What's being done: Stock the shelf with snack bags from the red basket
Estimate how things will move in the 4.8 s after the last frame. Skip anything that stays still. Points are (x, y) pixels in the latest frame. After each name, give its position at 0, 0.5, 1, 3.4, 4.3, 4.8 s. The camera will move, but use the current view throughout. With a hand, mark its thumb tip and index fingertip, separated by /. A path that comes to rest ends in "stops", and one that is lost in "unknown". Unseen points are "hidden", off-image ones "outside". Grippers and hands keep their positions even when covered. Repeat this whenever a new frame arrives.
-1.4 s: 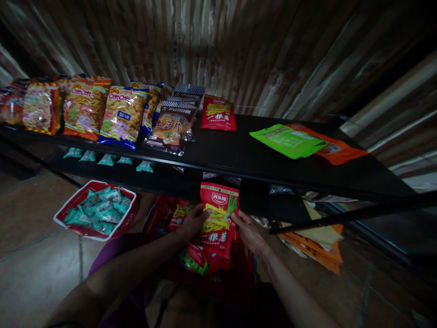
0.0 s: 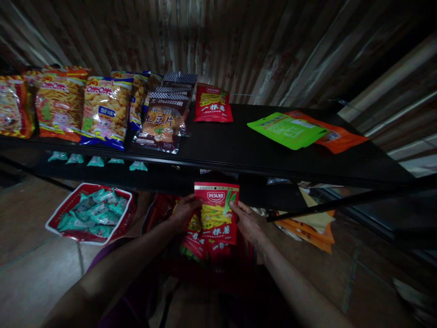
red snack bag with yellow fries picture: (216, 213) (224, 216) (218, 211) (208, 200) (216, 214) (214, 203)
left hand: (206, 209)/(205, 208) (213, 218)/(213, 217) (209, 211)/(207, 211) unknown
right hand: (231, 211)/(228, 207) (240, 208)/(235, 207) (232, 224)/(228, 220) (225, 232)/(223, 221) (233, 219)/(230, 216) (227, 222)/(222, 216)

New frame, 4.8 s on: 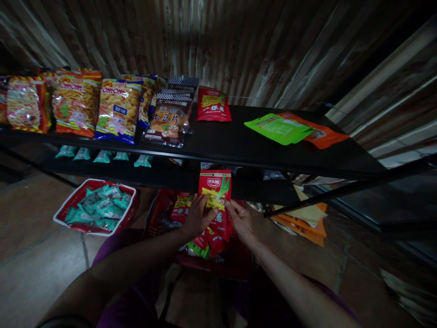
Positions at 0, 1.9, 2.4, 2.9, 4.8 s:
left hand: (216, 221)/(211, 206) (201, 198)/(207, 199) unknown
right hand: (226, 211)/(222, 206) (227, 215)/(224, 213) (226, 218)/(224, 205) (219, 218)/(219, 209) (226, 221)/(224, 216)

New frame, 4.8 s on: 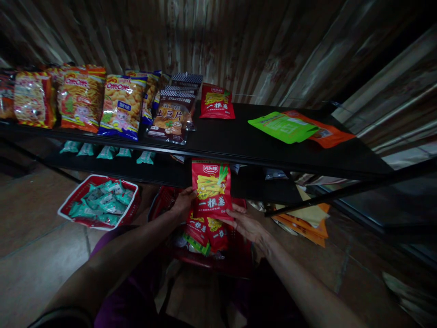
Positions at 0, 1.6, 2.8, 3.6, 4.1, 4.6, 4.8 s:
red snack bag with yellow fries picture: (211, 190) (221, 223) (225, 99) (224, 107) stops
left hand: (201, 201)/(199, 199) (206, 229)/(210, 226) (218, 108)/(210, 100) (216, 114)/(209, 110) stops
right hand: (227, 219)/(226, 214) (242, 233)/(228, 230) (237, 109)/(233, 110) (231, 108)/(231, 116) (231, 114)/(231, 120) (232, 114)/(233, 121) (233, 112)/(234, 120)

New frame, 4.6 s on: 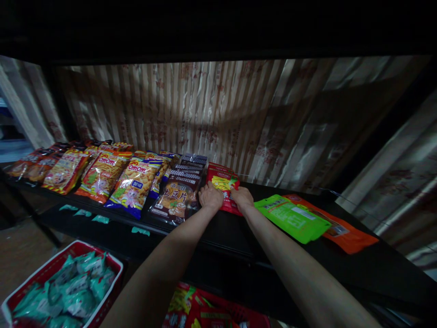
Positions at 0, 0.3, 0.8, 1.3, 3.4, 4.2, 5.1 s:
left hand: (217, 197)/(211, 192) (217, 197)/(211, 191) (222, 200)/(215, 191) (222, 211)/(216, 197) outside (208, 324)/outside (205, 312)/(203, 313)
right hand: (232, 195)/(234, 199) (233, 194)/(235, 199) (232, 197)/(234, 192) (229, 206)/(229, 198) outside (236, 325)/(233, 314) (237, 313)/(234, 310)

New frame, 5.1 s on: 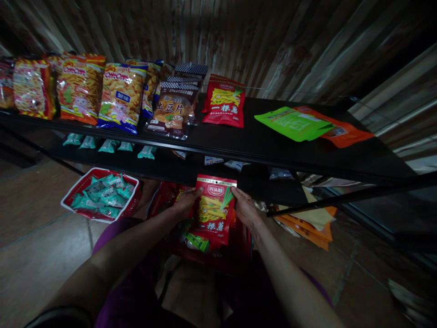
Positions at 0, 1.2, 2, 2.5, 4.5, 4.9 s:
red snack bag with yellow fries picture: (214, 210) (213, 194) (207, 184) (208, 183) (199, 181) (201, 189)
left hand: (206, 196)/(205, 198) (206, 213)/(205, 209) (202, 201)/(199, 203) (203, 204)/(201, 200) unknown
right hand: (231, 195)/(228, 195) (226, 199)/(225, 196) (217, 215)/(216, 205) (217, 214)/(217, 204) (212, 219)/(209, 204) (207, 227)/(203, 214)

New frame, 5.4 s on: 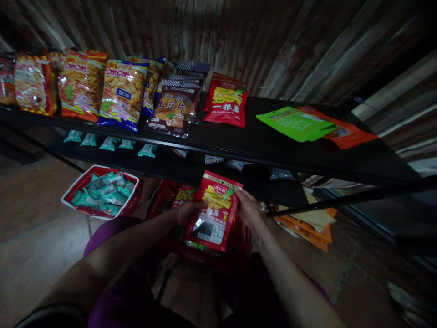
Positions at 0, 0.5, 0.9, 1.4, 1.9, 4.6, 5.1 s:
red snack bag with yellow fries picture: (214, 210) (215, 206) (213, 204) (207, 195) (211, 194) (207, 183) (203, 181)
left hand: (210, 210)/(213, 215) (204, 195)/(206, 199) (203, 196)/(203, 196) (195, 187)/(195, 187) (200, 192)/(202, 192) unknown
right hand: (235, 194)/(233, 194) (234, 194)/(233, 194) (235, 195)/(234, 194) (221, 205)/(219, 203) (224, 201)/(223, 200) (225, 204)/(222, 200) (221, 208)/(218, 202)

